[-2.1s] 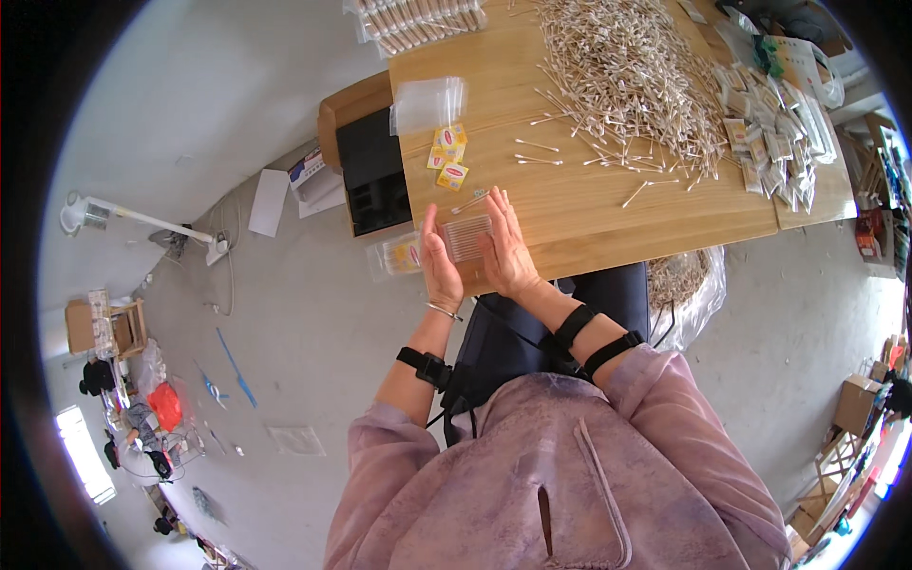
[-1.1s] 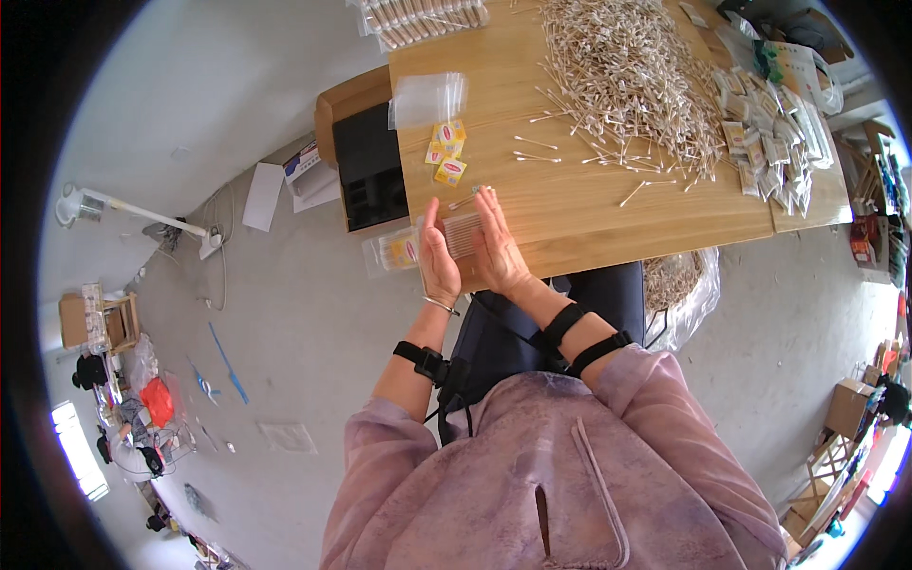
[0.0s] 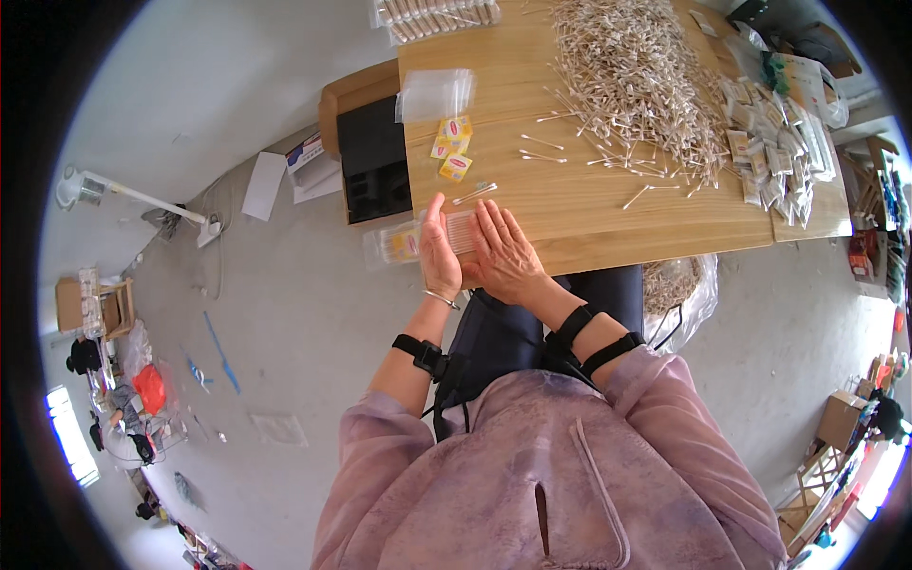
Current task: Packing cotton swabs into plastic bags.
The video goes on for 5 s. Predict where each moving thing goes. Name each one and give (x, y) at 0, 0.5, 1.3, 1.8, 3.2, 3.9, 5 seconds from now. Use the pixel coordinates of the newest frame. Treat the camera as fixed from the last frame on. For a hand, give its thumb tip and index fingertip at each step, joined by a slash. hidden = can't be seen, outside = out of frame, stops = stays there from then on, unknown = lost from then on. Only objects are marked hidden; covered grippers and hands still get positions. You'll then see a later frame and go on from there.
bunch of wooden cotton swabs: (462, 232) (458, 232) (452, 234) (438, 237) (421, 240) (416, 240) (413, 240)
left hand: (421, 222)/(433, 193) (423, 226)/(429, 194) (411, 240)/(406, 211) (394, 235)/(375, 220) (385, 230)/(386, 215) (374, 235)/(388, 209) (394, 227)/(405, 216)
right hand: (464, 266)/(475, 216) (457, 265)/(472, 216) (450, 263)/(464, 219) (443, 265)/(457, 216) (424, 265)/(437, 214) (431, 219)/(445, 180) (406, 237)/(413, 198)

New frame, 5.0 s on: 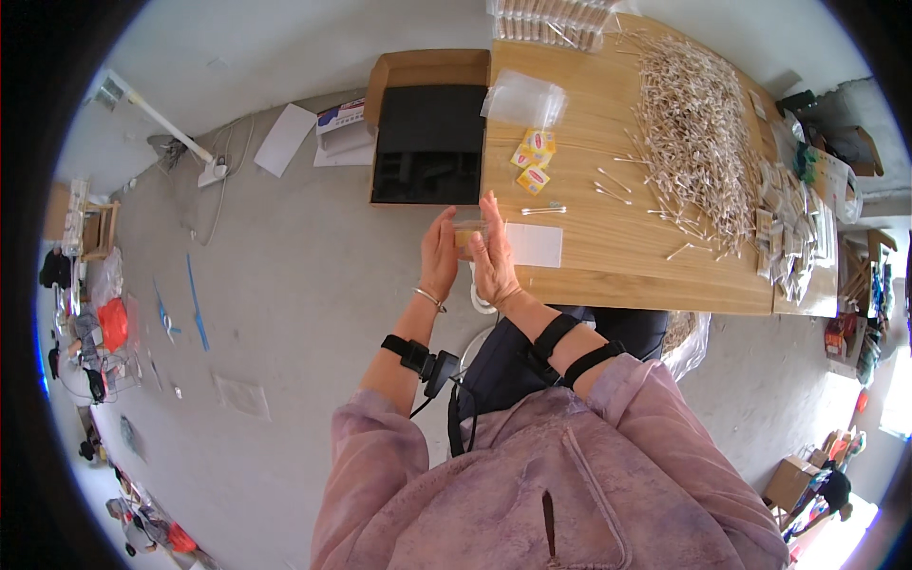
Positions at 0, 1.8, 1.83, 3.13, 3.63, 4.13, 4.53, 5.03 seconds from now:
left hand: (447, 220)/(456, 211) (559, 251)/(567, 236) (560, 252)/(567, 239) (567, 252)/(572, 226) (569, 254)/(575, 228) (571, 251)/(581, 215) (570, 249)/(576, 221) (573, 248)/(577, 221)
right hand: (472, 235)/(483, 198) (623, 251)/(626, 227) (639, 251)/(644, 225) (634, 218)/(632, 210) (593, 238)/(590, 226) (609, 236)/(603, 220) (606, 239)/(602, 227) (601, 230)/(601, 222)

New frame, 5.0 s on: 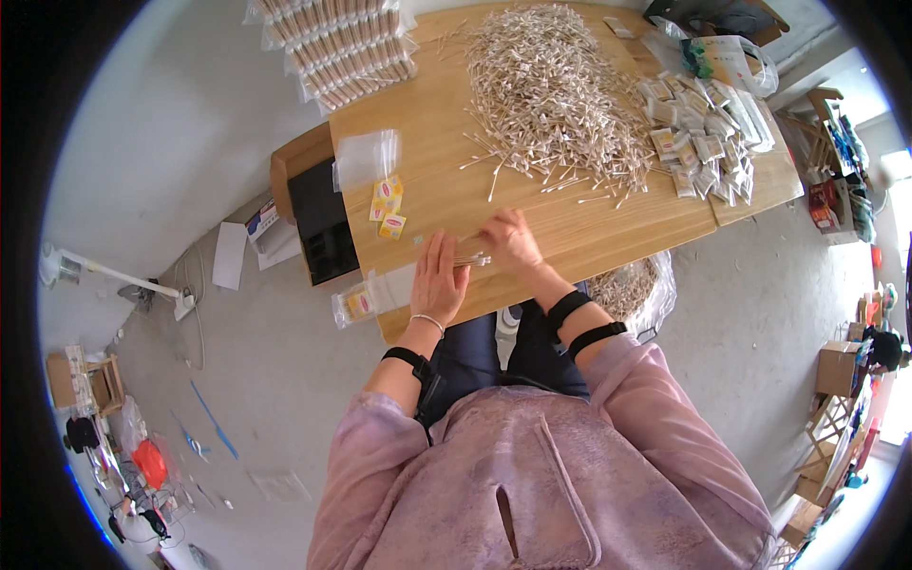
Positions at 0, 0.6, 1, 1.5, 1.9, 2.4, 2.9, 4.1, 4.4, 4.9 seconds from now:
bunch of wooden cotton swabs: (469, 259) (475, 241) (465, 260) (467, 265) (475, 257) (484, 255) (486, 256) (481, 243) (480, 253) (460, 246)
left hand: (463, 265)/(452, 241) (476, 252)/(459, 213) (454, 236)/(451, 201) (469, 175)/(467, 170) (470, 236)/(468, 233) (479, 275)/(474, 243) (483, 270)/(479, 242) (493, 264)/(464, 214) (489, 275)/(456, 228) (445, 280)/(432, 238)
right hand: (484, 236)/(480, 229) (479, 260)/(486, 224) (470, 269)/(479, 229) (467, 285)/(474, 240) (467, 281)/(485, 231) (495, 259)/(499, 228) (486, 207)/(482, 202) (511, 242)/(514, 224) (513, 241)/(516, 222) (460, 275)/(469, 229)

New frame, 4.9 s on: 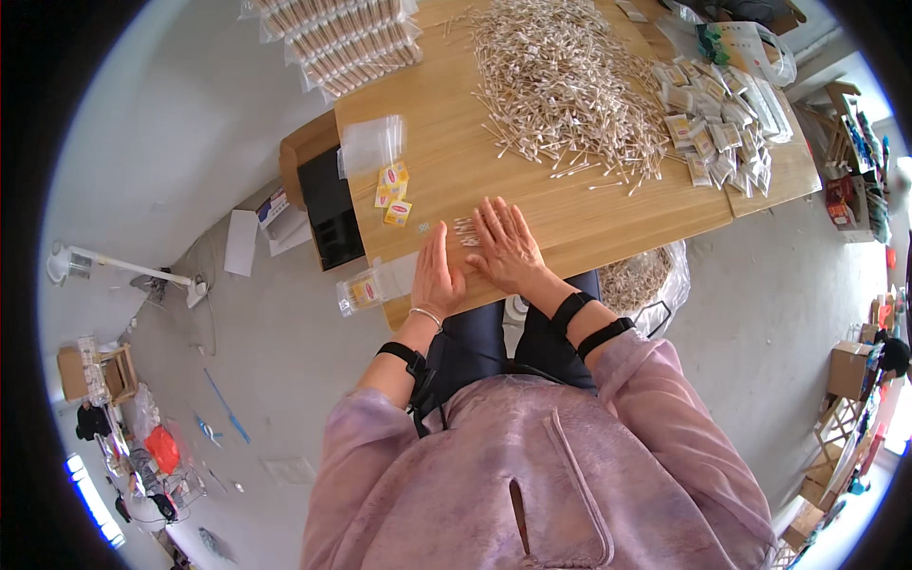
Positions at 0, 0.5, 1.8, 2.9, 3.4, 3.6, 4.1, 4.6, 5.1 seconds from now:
bunch of wooden cotton swabs: (469, 232) (461, 246) (486, 241) (462, 248) (459, 249) (478, 241) (475, 240) (460, 246) (459, 249)
left hand: (453, 266)/(440, 224) (449, 264)/(440, 223) (500, 270)/(478, 225) (401, 228)/(422, 214) (450, 238)/(436, 214) (490, 256)/(460, 219) (486, 250)/(455, 215) (435, 237)/(426, 216) (438, 236)/(429, 215)
right hand: (468, 261)/(478, 215) (468, 277)/(462, 233) (508, 225)/(514, 198) (467, 240)/(477, 203) (460, 269)/(460, 227) (493, 243)/(503, 201) (501, 234)/(507, 202) (475, 221)/(475, 198) (461, 239)/(455, 224)

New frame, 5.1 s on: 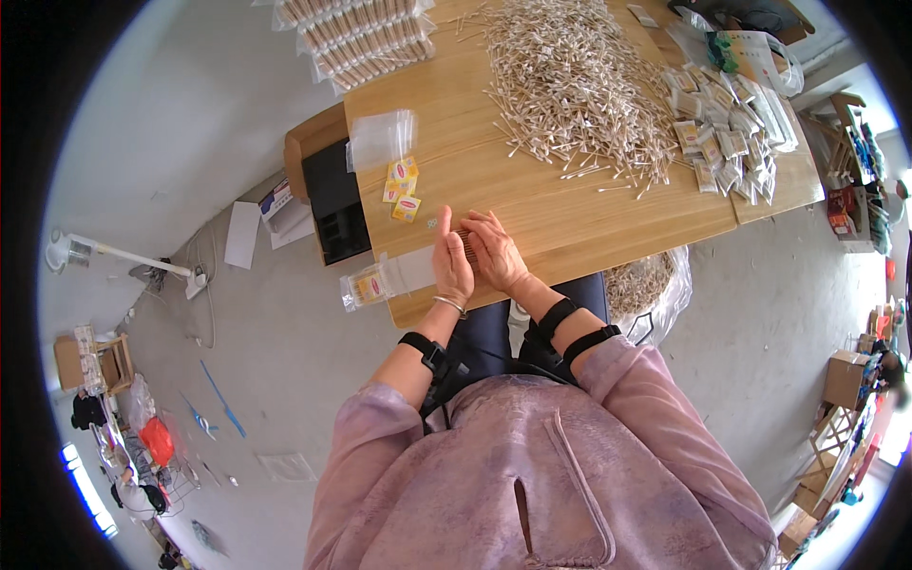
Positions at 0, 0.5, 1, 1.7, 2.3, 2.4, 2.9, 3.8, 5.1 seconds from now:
left hand: (447, 233)/(438, 211) (454, 234)/(444, 210) (452, 235)/(444, 210) (436, 235)/(434, 211) (437, 236)/(440, 213) (436, 237)/(439, 214) (435, 237)/(435, 213) (433, 233)/(439, 210) (476, 291)/(462, 262)
right hand: (470, 236)/(463, 221) (479, 226)/(475, 206) (482, 265)/(480, 215) (500, 226)/(499, 200) (480, 235)/(476, 207) (477, 254)/(478, 215) (467, 272)/(473, 221) (466, 270)/(474, 224) (466, 287)/(472, 221)

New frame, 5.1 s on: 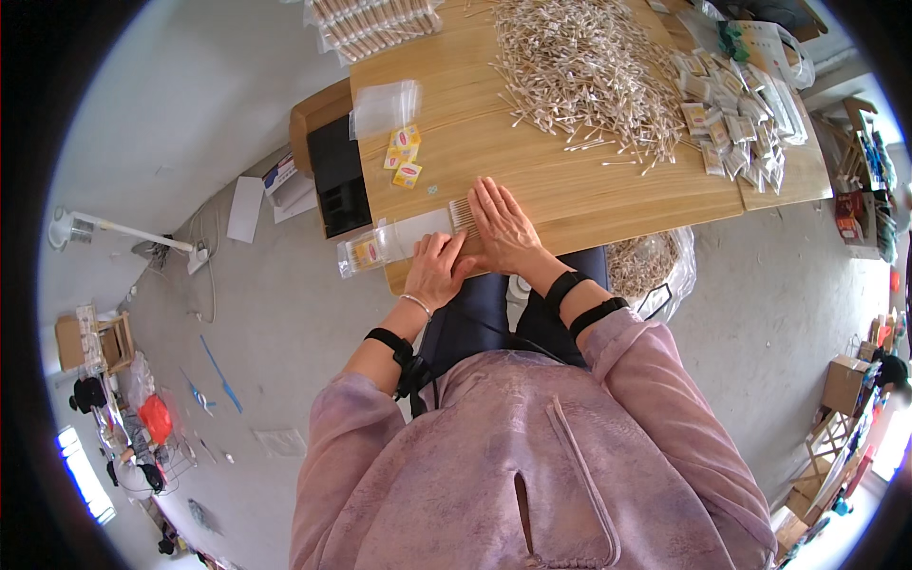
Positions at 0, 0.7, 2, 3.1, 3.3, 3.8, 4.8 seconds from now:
left hand: (476, 260)/(463, 231) (476, 256)/(461, 230) (478, 248)/(460, 216) (481, 238)/(460, 209) (480, 235)/(458, 206) (460, 228)/(453, 206) (473, 262)/(465, 239)

